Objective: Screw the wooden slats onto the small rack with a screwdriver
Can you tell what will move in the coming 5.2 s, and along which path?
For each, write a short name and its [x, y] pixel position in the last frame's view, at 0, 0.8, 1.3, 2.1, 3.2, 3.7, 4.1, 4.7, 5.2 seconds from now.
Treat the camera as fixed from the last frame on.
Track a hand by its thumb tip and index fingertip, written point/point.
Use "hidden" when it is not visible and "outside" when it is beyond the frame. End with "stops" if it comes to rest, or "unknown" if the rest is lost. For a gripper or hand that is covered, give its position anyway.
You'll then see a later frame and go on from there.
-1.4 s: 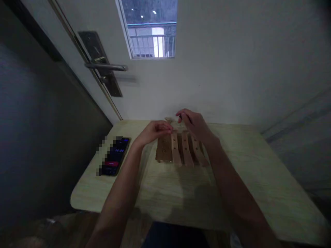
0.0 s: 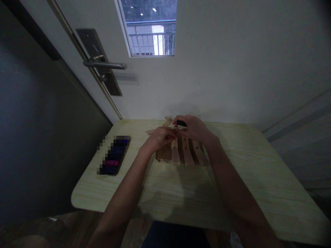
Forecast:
left hand: [174, 138]/[177, 139] [172, 139]/[176, 136] [173, 139]/[176, 138] [172, 139]/[176, 137] [176, 150]/[176, 136] stops
right hand: [175, 130]/[174, 126] [176, 129]/[174, 125] [175, 129]/[174, 126] [176, 129]/[173, 126] [181, 115]/[183, 112] [175, 121]/[177, 119] [175, 122]/[177, 119] [177, 119]/[171, 116] [175, 121]/[173, 121]

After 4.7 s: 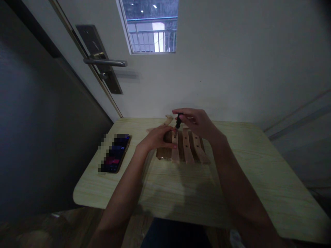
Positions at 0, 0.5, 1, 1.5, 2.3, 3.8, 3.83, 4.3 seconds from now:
right hand: [179, 117]/[172, 114] [176, 119]/[174, 119] [172, 119]/[177, 117] [179, 119]/[172, 115] [177, 117]/[169, 114] [170, 121]/[175, 118] [171, 121]/[175, 119] [175, 122]/[174, 119]

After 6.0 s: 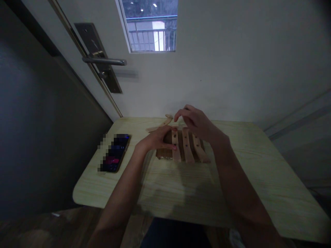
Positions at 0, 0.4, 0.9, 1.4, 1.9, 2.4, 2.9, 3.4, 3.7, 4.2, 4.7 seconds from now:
black-handled screwdriver: [196, 130] [210, 134] [208, 133] [179, 124] stops
right hand: [184, 118]/[175, 123] [180, 134]/[178, 135] [178, 133]/[179, 135] [179, 116]/[177, 118] [176, 117]/[180, 113] [179, 118]/[175, 117] [177, 117]/[175, 114] [178, 118]/[178, 116] [177, 117]/[173, 110] [175, 120]/[174, 113] [176, 120]/[173, 114]

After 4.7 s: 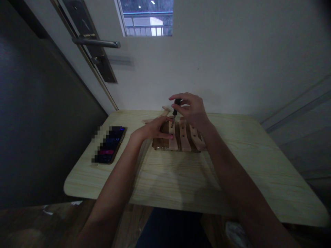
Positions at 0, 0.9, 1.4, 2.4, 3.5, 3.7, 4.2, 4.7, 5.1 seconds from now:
left hand: [172, 138]/[174, 122] [172, 138]/[174, 123] [172, 138]/[174, 123] [171, 127]/[171, 123] [172, 126]/[171, 126] [173, 126]/[170, 126] [172, 129]/[172, 125] [171, 127]/[171, 127] [171, 126]/[171, 125]
right hand: [172, 106]/[169, 100] [175, 104]/[176, 94] [175, 101]/[171, 96] [176, 106]/[170, 98] [179, 106]/[172, 99] [175, 106]/[170, 101] [171, 109]/[174, 100] [173, 107]/[169, 100] [173, 105]/[171, 101]

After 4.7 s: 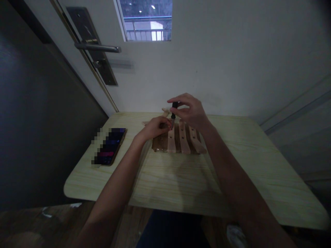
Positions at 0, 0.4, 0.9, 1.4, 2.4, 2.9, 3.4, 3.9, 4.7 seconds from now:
black-handled screwdriver: [173, 114] [173, 117] [175, 113] [174, 115] hidden hidden hidden [186, 106] hidden
right hand: [172, 109]/[169, 103] [173, 108]/[171, 103] [176, 106]/[172, 102] [174, 108]/[171, 103] [170, 119]/[170, 116] [172, 118]/[171, 115] [171, 118]/[170, 115] [175, 107]/[172, 106] [174, 119]/[172, 116]

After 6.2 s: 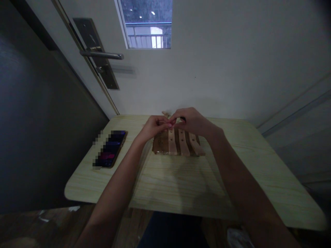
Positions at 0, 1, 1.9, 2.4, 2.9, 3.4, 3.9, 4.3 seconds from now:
black-handled screwdriver: [183, 120] [200, 124] [200, 123] [200, 125] [200, 127] [201, 128] [203, 129] [204, 126]
left hand: [173, 126]/[173, 126] [172, 138]/[169, 131] stops
right hand: [175, 125]/[169, 125] [173, 127]/[176, 130] [173, 126]/[175, 130] [174, 127]/[175, 131] [173, 128]/[175, 132] [173, 129]/[175, 133] [174, 128]/[176, 130] [173, 129]/[175, 130]

